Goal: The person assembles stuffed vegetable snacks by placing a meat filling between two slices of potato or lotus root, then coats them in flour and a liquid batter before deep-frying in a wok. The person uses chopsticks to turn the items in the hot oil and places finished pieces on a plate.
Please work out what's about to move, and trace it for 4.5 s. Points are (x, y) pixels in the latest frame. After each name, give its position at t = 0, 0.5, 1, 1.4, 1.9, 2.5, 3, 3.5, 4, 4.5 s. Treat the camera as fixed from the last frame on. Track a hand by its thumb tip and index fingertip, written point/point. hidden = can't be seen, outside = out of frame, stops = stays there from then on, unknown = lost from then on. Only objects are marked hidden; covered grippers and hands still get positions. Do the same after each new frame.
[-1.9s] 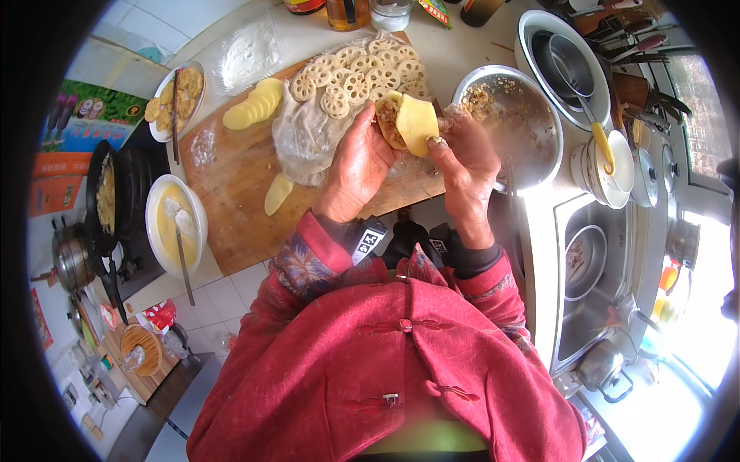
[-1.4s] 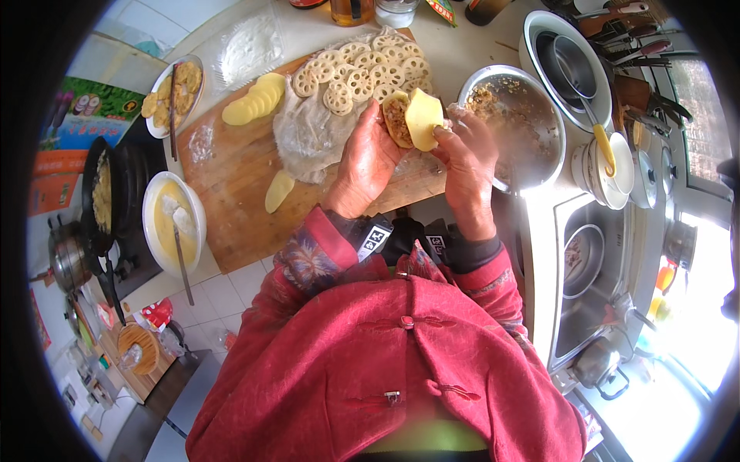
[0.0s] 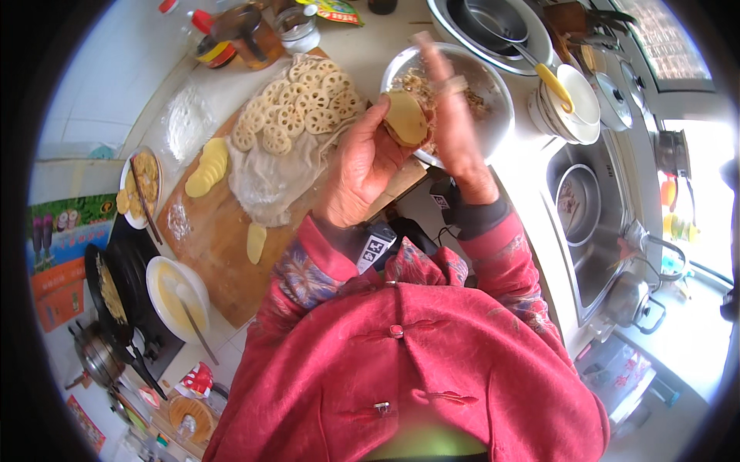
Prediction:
potato slice with meat filling: (405, 124) (438, 78) (443, 78) (447, 78) (451, 78) (452, 85) (428, 62) (448, 78) (417, 47) (409, 68)
plain potato slice: (405, 118) (441, 67) (445, 71) (448, 74) (451, 78) (452, 83) (428, 60) (446, 76) (416, 45) (409, 65)
left hand: (377, 96)/(405, 92) (397, 38)/(454, 35) (445, 47)/(497, 46) (437, 61)/(483, 58) (429, 49)/(450, 54) (458, 85)/(454, 74) (430, 56)/(422, 45) (446, 69)/(444, 64) (417, 35)/(410, 31) (370, 36)/(416, 32)
right hand: (444, 81)/(427, 48) (454, 113)/(469, 90) (419, 91)/(431, 35) (428, 86)/(426, 42) (459, 93)/(455, 87) (476, 88)/(478, 56) (476, 106)/(475, 87) (480, 72)/(469, 57) (468, 114)/(470, 97) (460, 71)/(461, 43)

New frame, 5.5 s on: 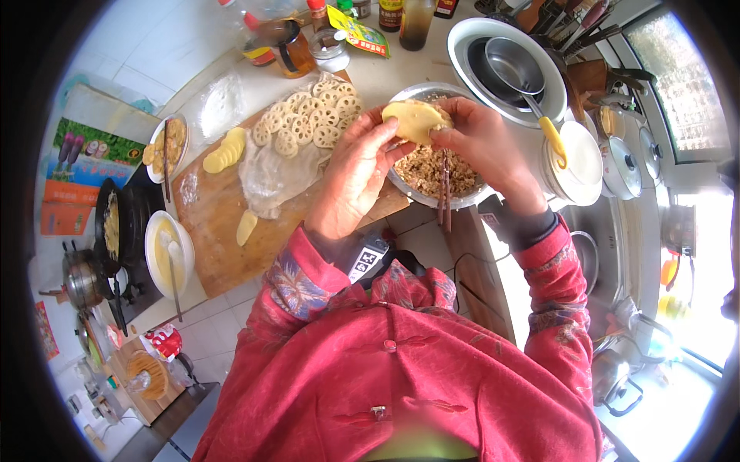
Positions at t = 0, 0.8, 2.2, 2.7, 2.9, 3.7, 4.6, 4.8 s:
potato slice with meat filling: (415, 122) (222, 145) (237, 89) (225, 101) (226, 93) (236, 101) (242, 105) (243, 102)
plain potato slice: (414, 120) (222, 145) (237, 89) (225, 101) (226, 93) (236, 101) (242, 105) (243, 102)
left hand: (388, 113)/(401, 104) (226, 249)/(226, 241) (230, 263)/(228, 264) (230, 261)/(229, 262) stops
right hand: (431, 134)/(428, 116) (214, 150)/(225, 140) (229, 92)/(235, 80) (220, 104)/(230, 97) (220, 95)/(230, 90) (232, 110)/(233, 98) (241, 111)/(234, 97) (242, 110)/(239, 101)

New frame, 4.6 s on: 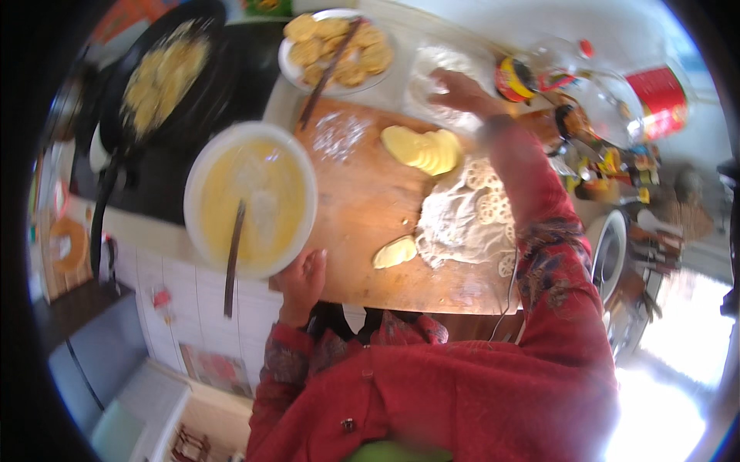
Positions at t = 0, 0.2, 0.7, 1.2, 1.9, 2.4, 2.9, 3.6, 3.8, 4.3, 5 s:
potato slice with meat filling: (432, 89) (438, 89) (467, 78) (321, 156) (240, 210) (240, 210) (240, 210) hidden hidden hidden hidden
plain potato slice: (432, 89) (438, 89) (467, 78) (321, 156) (240, 210) (240, 210) (240, 210) hidden hidden hidden hidden
potato slice with meat filling: hidden hidden hidden hidden hidden hidden hidden (400, 137) (392, 131) (395, 138) (470, 253)
plain potato slice: hidden hidden hidden hidden hidden hidden hidden hidden hidden (414, 141) (487, 259)
batter-tipped dark chopsticks: (234, 258) (234, 258) (234, 258) (234, 261) (191, 283) (240, 264) stops
left hand: (322, 252)/(318, 251) (324, 251)/(321, 251) (329, 247)/(322, 248) (235, 285)/(256, 285) (209, 307)/(227, 306) (244, 275)/(272, 277) (323, 313)/(329, 314) (382, 142)/(408, 117) (377, 144)/(391, 114) (384, 149)/(394, 128) (473, 248)/(478, 229)
right hand: (433, 98)/(433, 74) (436, 99)/(435, 83) (469, 82)/(471, 69) (318, 168)/(312, 144) (257, 190)/(250, 158) (361, 238)/(364, 228) (396, 333)/(401, 325) (569, 348)/(569, 344) (565, 345)/(565, 341) (561, 333)/(560, 330) (549, 334)/(568, 317)

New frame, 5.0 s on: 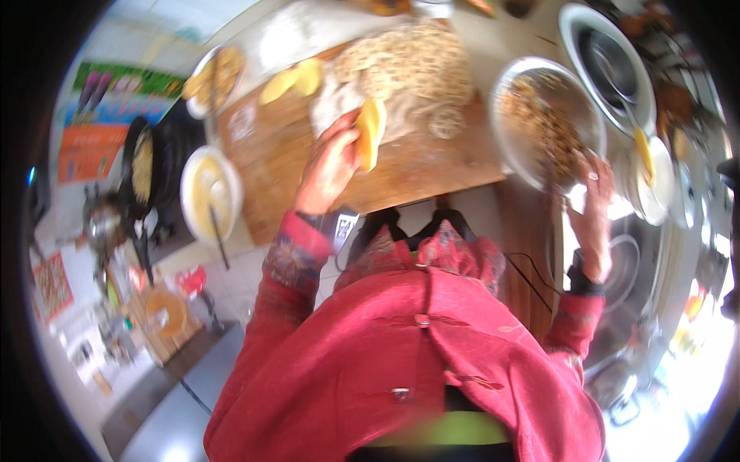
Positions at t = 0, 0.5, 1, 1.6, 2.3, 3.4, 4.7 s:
potato slice with meat filling: (369, 135) (408, 151) (395, 149) (480, 117) (523, 102) (522, 102) (509, 95)
plain potato slice: (372, 129) (419, 151) (425, 148) (421, 147) stops
brown wooden chopsticks: (550, 179) (589, 157) (566, 166) (600, 179) (620, 221) (583, 158) (562, 166)
left hand: (354, 128)/(366, 109) (404, 164)/(405, 130) (398, 148)/(399, 128) (475, 78)/(486, 84) (514, 78)/(533, 80) (505, 63)/(532, 77) (487, 67)/(520, 77)
right hand: (573, 192)/(580, 156) (582, 163)/(582, 152) (564, 172)/(559, 153) (609, 179)/(602, 163) (604, 230)/(613, 218) (614, 182)/(600, 169) (560, 217)/(569, 203)

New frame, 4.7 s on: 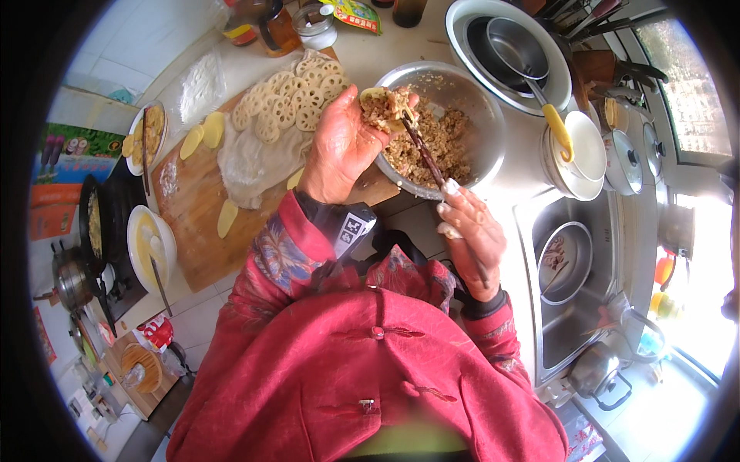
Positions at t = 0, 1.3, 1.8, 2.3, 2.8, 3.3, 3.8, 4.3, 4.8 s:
potato slice with meat filling: (384, 109) (409, 126) (406, 119) (403, 113) (400, 112) (185, 149) (237, 166) (308, 120) (359, 114)
plain potato slice: (296, 179) (296, 179) (296, 179) (296, 179) (296, 179) (296, 179) (293, 176) (312, 125) (355, 113)
brown wooden chopsticks: (432, 167) (476, 162) (496, 168) (504, 191) (445, 183) (436, 180) stops
left hand: (353, 87)/(392, 87) (393, 110)/(418, 105) (394, 110)/(416, 100) (390, 98)/(410, 91) (406, 120)/(413, 95) (188, 148)/(195, 125) (211, 162)/(239, 143) (279, 104)/(317, 94) (345, 98)/(367, 87)
right hand: (450, 221)/(453, 205) (523, 181)/(511, 170) (537, 182)/(523, 170) (517, 203)/(513, 191) (450, 213)/(445, 175) (341, 214)/(337, 200) (312, 179)/(318, 170) (341, 134)/(341, 132) (387, 116)/(404, 104)

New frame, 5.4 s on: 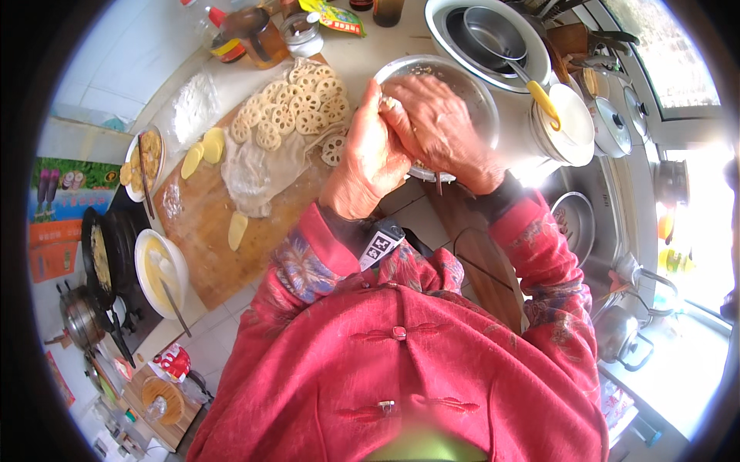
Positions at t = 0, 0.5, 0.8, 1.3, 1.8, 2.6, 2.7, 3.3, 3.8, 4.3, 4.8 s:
potato slice with meat filling: (390, 87) (415, 70) (413, 90) (414, 89) (414, 88) (429, 89) (414, 84) (432, 85) (426, 83) (398, 55) (421, 72)
plain potato slice: (388, 88) (414, 73) (417, 87) (418, 86) (419, 85) (436, 87) (421, 82) (439, 86) (435, 81) (403, 53) (428, 70)
left hand: (362, 79)/(406, 78) (385, 59)/(414, 50) (380, 58)/(425, 46) (390, 66)/(451, 64) (377, 49)/(437, 47) (428, 83)/(422, 71) (416, 76)/(408, 66) (429, 92)/(428, 72) (430, 85)/(426, 70) (398, 50)/(394, 46) (413, 64)/(418, 61)
right hand: (382, 118)/(387, 92) (418, 100)/(432, 81) (457, 61)/(445, 32) (374, 92)/(377, 68) (423, 86)/(435, 84) (441, 113)/(444, 72) (450, 130)/(453, 93) (443, 89)/(446, 75) (460, 73)/(452, 51) (451, 135)/(442, 111) (442, 84)/(442, 73)

